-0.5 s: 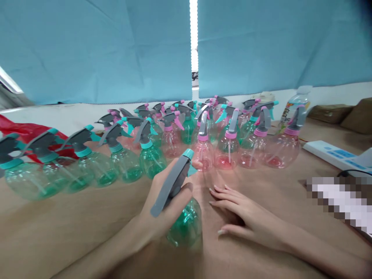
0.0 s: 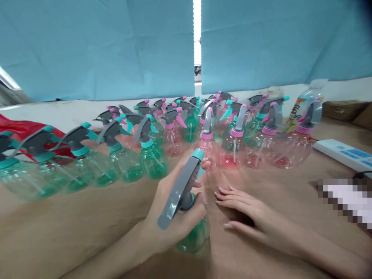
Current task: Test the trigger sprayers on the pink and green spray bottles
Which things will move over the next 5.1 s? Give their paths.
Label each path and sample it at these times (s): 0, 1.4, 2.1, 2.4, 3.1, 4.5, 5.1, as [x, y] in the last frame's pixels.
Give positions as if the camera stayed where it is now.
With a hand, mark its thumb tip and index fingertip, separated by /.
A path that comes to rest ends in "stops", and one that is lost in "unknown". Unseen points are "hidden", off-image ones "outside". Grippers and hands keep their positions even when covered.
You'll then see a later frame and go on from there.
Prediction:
left hand: [202, 194]/[208, 162] [203, 197]/[208, 162] [203, 198]/[208, 175] [202, 200]/[209, 167] unknown

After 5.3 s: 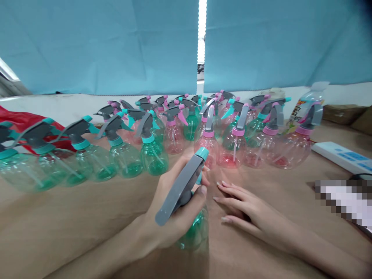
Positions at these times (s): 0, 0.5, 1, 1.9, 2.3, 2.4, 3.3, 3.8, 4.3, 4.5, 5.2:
left hand: [208, 192]/[208, 177] [204, 194]/[211, 156] [206, 195]/[215, 160] [201, 196]/[216, 169] [201, 198]/[211, 182] [201, 197]/[209, 177] [201, 195]/[211, 151] [205, 195]/[215, 149] [204, 194]/[217, 151] [203, 194]/[215, 150] [201, 190]/[211, 176]

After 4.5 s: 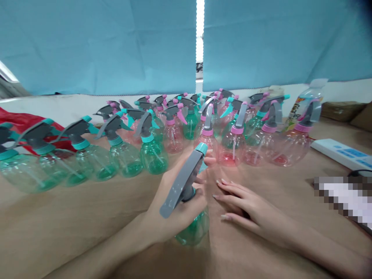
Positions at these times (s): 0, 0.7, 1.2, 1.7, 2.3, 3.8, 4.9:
green spray bottle: [189, 201] [188, 203] [189, 194] [188, 191] [190, 196] [178, 145] [178, 145]
pink spray bottle: [208, 139] [208, 139] [208, 139] [208, 139] [208, 139] [208, 139] [209, 155]
left hand: [202, 191]/[213, 148] [200, 187]/[209, 174] [200, 180]/[207, 153] [201, 175]/[204, 158] [217, 191]/[197, 148] [153, 201]/[158, 196] [197, 173]/[193, 162]
right hand: [225, 219]/[214, 199] [224, 219]/[214, 198] [223, 219]/[213, 198] [217, 229]/[206, 197] [176, 229]/[180, 181] [197, 157]/[202, 151] [204, 163]/[211, 150]

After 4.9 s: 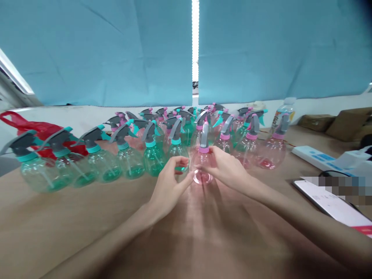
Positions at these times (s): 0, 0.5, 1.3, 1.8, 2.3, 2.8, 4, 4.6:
pink spray bottle: [203, 158] [196, 193] [188, 191] [189, 194] [190, 194] [190, 192] [195, 191] [194, 191]
left hand: [192, 172]/[189, 163] [207, 172]/[203, 154] [194, 175]/[205, 158] [197, 181]/[202, 177] [200, 181]/[208, 162] [200, 181]/[208, 163] [204, 182]/[211, 162] [204, 182]/[210, 164]
right hand: [199, 164]/[205, 154] [188, 216]/[193, 179] [213, 229]/[206, 193] [216, 225]/[207, 192] [218, 223]/[208, 193] unknown

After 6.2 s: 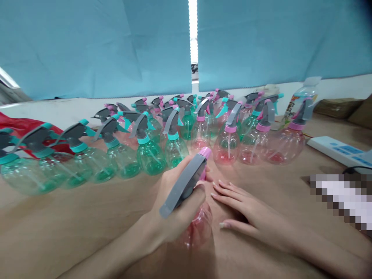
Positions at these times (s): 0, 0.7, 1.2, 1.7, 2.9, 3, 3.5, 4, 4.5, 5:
left hand: [200, 189]/[208, 181] [203, 187]/[214, 169] [203, 186]/[213, 167] [204, 186]/[214, 161] [201, 189]/[210, 173] [201, 190]/[208, 177] [201, 191]/[210, 175] [208, 189]/[217, 158] [209, 189]/[215, 158] [207, 190]/[216, 161]

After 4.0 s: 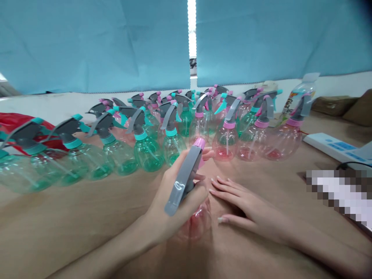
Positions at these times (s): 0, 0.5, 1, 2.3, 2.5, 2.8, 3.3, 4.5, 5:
pink spray bottle: [189, 195] [189, 196] [189, 197] [187, 199] [188, 197] [190, 195] [189, 196] hidden [216, 184]
left hand: [206, 184]/[216, 154] [207, 185]/[214, 154] [205, 186]/[215, 157] [196, 185]/[211, 170] [199, 183]/[210, 160] [207, 183]/[207, 150] [205, 189]/[208, 149] unknown

